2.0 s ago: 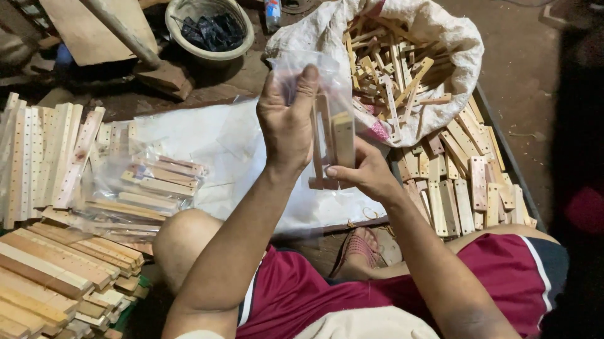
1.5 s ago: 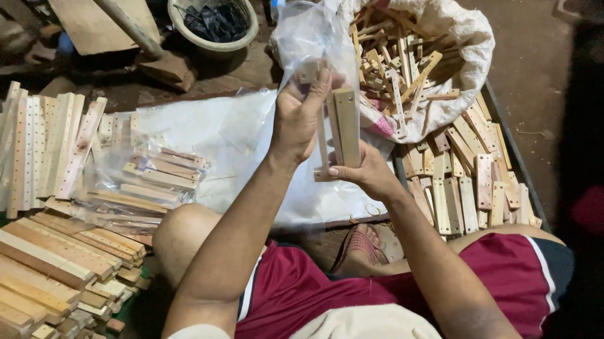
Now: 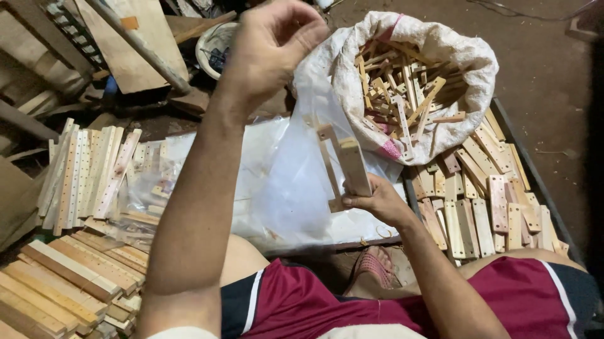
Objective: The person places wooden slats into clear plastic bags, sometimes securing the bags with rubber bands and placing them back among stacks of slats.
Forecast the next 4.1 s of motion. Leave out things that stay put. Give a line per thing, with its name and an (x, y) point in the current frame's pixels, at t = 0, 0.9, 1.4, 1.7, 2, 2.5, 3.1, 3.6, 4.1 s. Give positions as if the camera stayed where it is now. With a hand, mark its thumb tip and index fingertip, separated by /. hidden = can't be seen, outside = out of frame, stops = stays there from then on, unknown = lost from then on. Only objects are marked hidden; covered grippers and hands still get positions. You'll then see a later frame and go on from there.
clear plastic bag filled with wooden slats: (342, 165) (325, 153) (322, 152) (307, 157) (257, 156) (157, 193) (188, 204) stops
left hand: (327, 35)/(325, 29) (328, 126)/(321, 113) (329, 128)/(321, 116) (288, 110)/(289, 111) (251, 148)/(246, 154) (161, 200)/(153, 205) (185, 161)/(209, 162) (284, 165)/(285, 167) (313, 169)/(315, 171)
right hand: (344, 205)/(348, 193) (354, 168)/(343, 171) (330, 175)/(332, 175) (311, 189)/(320, 192) (269, 189)/(274, 184) (171, 211)/(185, 194) (184, 179)/(179, 160) (339, 171)/(361, 167) (347, 159)/(352, 166)

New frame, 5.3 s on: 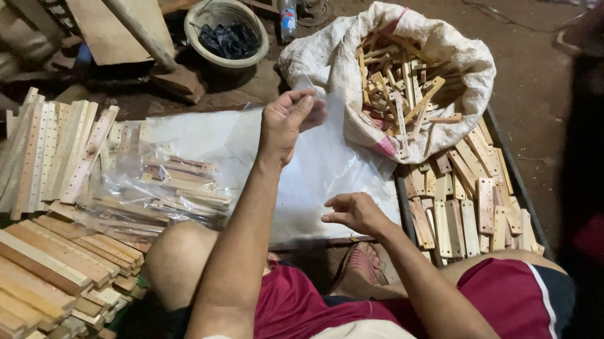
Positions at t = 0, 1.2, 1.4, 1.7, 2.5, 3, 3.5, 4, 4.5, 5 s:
clear plastic bag: (310, 160) (352, 179) (352, 176) (352, 170) (352, 165) (351, 161) (394, 173) (403, 178) (387, 176) (404, 180)
pinkish wooden slat with holes: (486, 205) (486, 205) (486, 205) (486, 205) (486, 205) (486, 205) (499, 177) (517, 150) (452, 135) hidden
left hand: (310, 98)/(313, 91) (369, 149)/(356, 124) (370, 134)/(351, 125) (347, 137)/(349, 132) (336, 132)/(338, 130) (348, 136)/(350, 131) (414, 145)/(416, 144) (440, 142)/(437, 147) (415, 132)/(413, 137) (431, 146)/(435, 151)
right hand: (325, 221)/(326, 208) (361, 117)/(365, 141) (366, 118)/(363, 138) (359, 131)/(368, 143) (364, 134)/(364, 123) (424, 135)/(424, 139) (480, 183)/(496, 186) (519, 151)/(541, 135) (461, 129)/(460, 133) (447, 158)/(444, 164)

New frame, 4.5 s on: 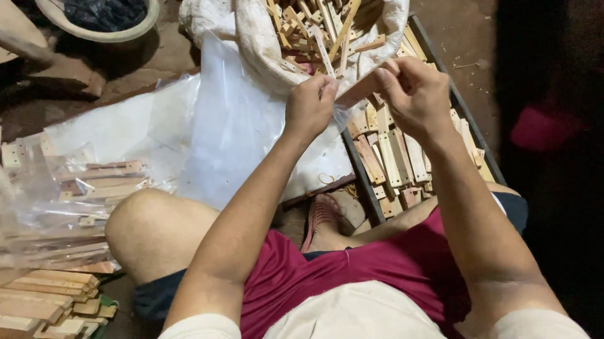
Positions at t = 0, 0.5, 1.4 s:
clear plastic bag: (323, 137) (344, 134) (365, 140)
left hand: (334, 85)/(334, 91) (355, 97)/(360, 101) (383, 110)/(384, 113)
right hand: (377, 73)/(378, 78) (376, 104)/(375, 110) (401, 130)/(410, 138)

